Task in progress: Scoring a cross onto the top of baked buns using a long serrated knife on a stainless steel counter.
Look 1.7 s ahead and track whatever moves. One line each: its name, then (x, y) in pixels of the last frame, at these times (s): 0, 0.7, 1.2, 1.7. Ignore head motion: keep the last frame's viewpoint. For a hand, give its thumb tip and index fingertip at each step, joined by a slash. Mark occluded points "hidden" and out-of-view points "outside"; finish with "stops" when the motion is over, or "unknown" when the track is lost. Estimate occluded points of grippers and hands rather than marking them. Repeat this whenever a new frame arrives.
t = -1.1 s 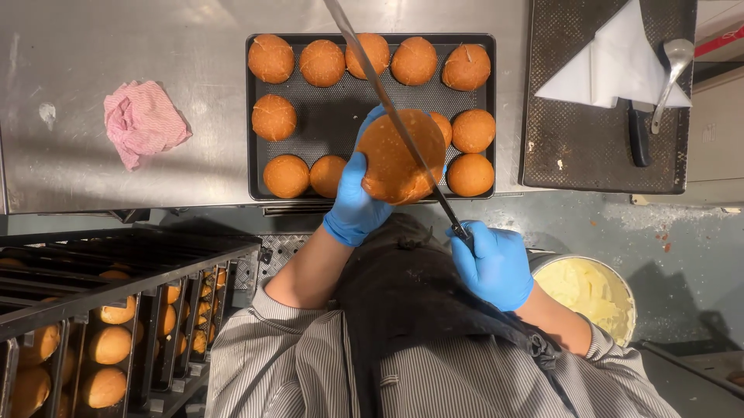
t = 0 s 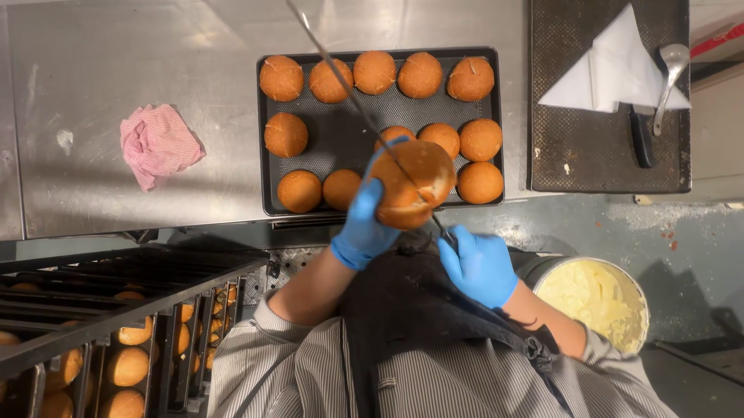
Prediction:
long serrated knife: (374, 131) (330, 93) (446, 110) (494, 132)
round baked bun: (410, 182) (350, 130) (365, 124) (349, 127)
left hand: (372, 178)/(403, 140) (314, 135)/(325, 104) (352, 112)/(352, 98) (399, 153)/(400, 130)
right hand: (440, 245)/(448, 239) (385, 197)/(390, 199) (452, 199)/(452, 207) (489, 223)/(495, 233)

